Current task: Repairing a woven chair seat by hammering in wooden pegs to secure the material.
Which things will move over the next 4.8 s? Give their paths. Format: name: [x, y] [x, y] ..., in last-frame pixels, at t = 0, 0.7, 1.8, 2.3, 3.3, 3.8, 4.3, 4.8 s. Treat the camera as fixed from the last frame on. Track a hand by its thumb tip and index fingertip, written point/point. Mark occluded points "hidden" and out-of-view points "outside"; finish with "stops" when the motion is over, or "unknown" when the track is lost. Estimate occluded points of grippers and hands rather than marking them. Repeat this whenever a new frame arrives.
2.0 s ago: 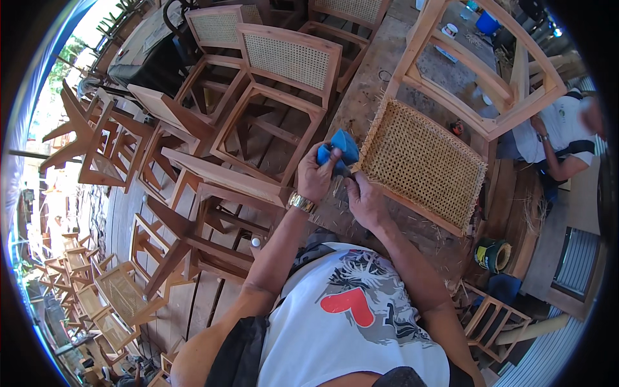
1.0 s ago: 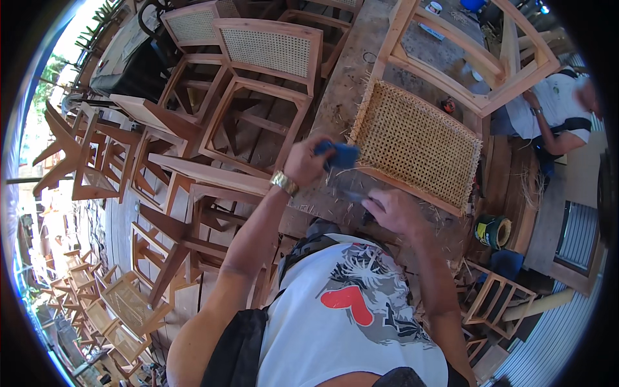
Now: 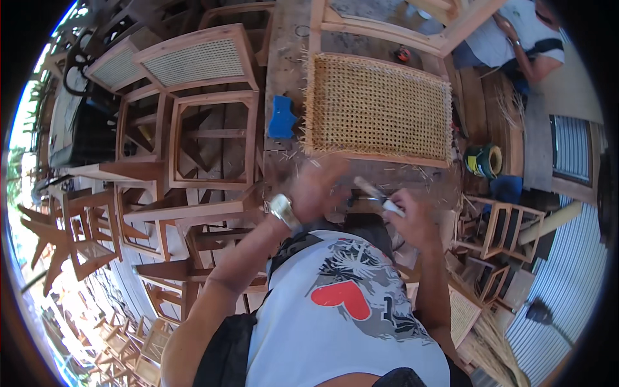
white-handled chisel: [379, 196] [240, 202] [383, 126] [380, 128] [391, 126] [389, 133] [398, 142] [409, 146]
metal hammer: [369, 199] [369, 199] [370, 215] [428, 211] [439, 193] [439, 192] [448, 172] [451, 155]
left hand: [342, 187]/[340, 163] [259, 213]/[251, 201] [391, 138]/[386, 127] [387, 138]/[380, 132] [399, 137]/[395, 126] [395, 146]/[394, 138] [400, 151]/[397, 145] [405, 151]/[404, 146]
right hand: [387, 212]/[393, 201] [306, 220]/[296, 206] [382, 221]/[387, 216] [430, 221]/[434, 227] [437, 207]/[440, 220] [438, 205]/[441, 219] [459, 191]/[457, 199] [462, 175]/[464, 184]

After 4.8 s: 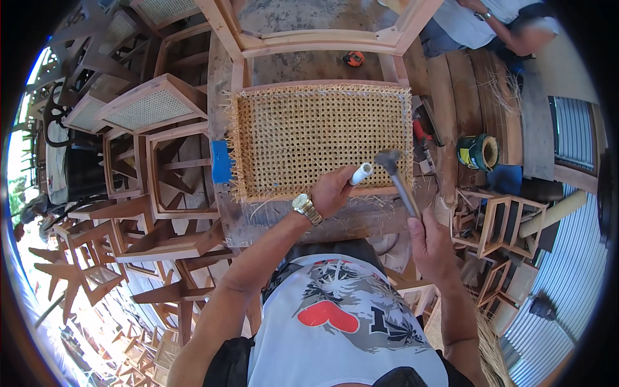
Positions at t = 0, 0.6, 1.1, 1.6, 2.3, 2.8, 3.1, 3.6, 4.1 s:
white-handled chisel: [358, 177] [317, 207] [334, 163] [334, 171] [346, 173] [340, 187] [323, 164] [330, 164] [332, 164]
metal hammer: [402, 191] [458, 184] [412, 205] [405, 194] [424, 178] [415, 173] [417, 177] [402, 186] [401, 186]
left hand: [354, 183]/[352, 178] [326, 226]/[329, 217] [340, 179]/[337, 169] [340, 184]/[338, 175] [347, 183]/[343, 177] [341, 194]/[341, 189] [331, 178]/[329, 171] [335, 180]/[333, 174] [337, 180]/[333, 173]
right hand: [411, 219]/[416, 226] [452, 212]/[443, 216] [415, 229]/[408, 236] [419, 222]/[415, 227] [418, 215]/[424, 192] [422, 205]/[424, 186] [426, 206]/[423, 201] [414, 215]/[411, 207] [415, 214]/[412, 206]

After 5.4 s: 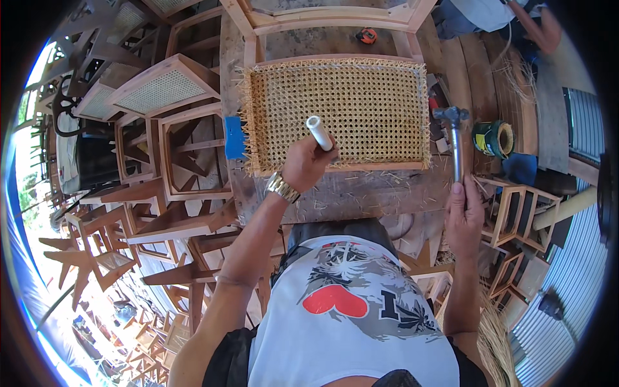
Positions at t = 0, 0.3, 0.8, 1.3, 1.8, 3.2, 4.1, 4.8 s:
white-handled chisel: [321, 137] [337, 137] [348, 146] [353, 146] [329, 136] [313, 157] [279, 134] [241, 203]
metal hammer: [457, 150] [433, 157] [427, 145] [388, 161] [426, 149] [428, 161] [381, 211] [378, 202]
left hand: [337, 155]/[335, 148] [345, 153]/[342, 147] [350, 157]/[347, 152] [353, 159]/[351, 154] [337, 152]/[335, 148] [327, 169]/[327, 165] [301, 147]/[297, 143] [260, 204]/[255, 201]
right hand: [458, 186]/[458, 168] [438, 190]/[439, 172] [435, 190]/[437, 165] [413, 193]/[416, 165] [433, 183]/[439, 160] [430, 195]/[431, 177] [389, 222]/[392, 218] [435, 116]/[440, 108]

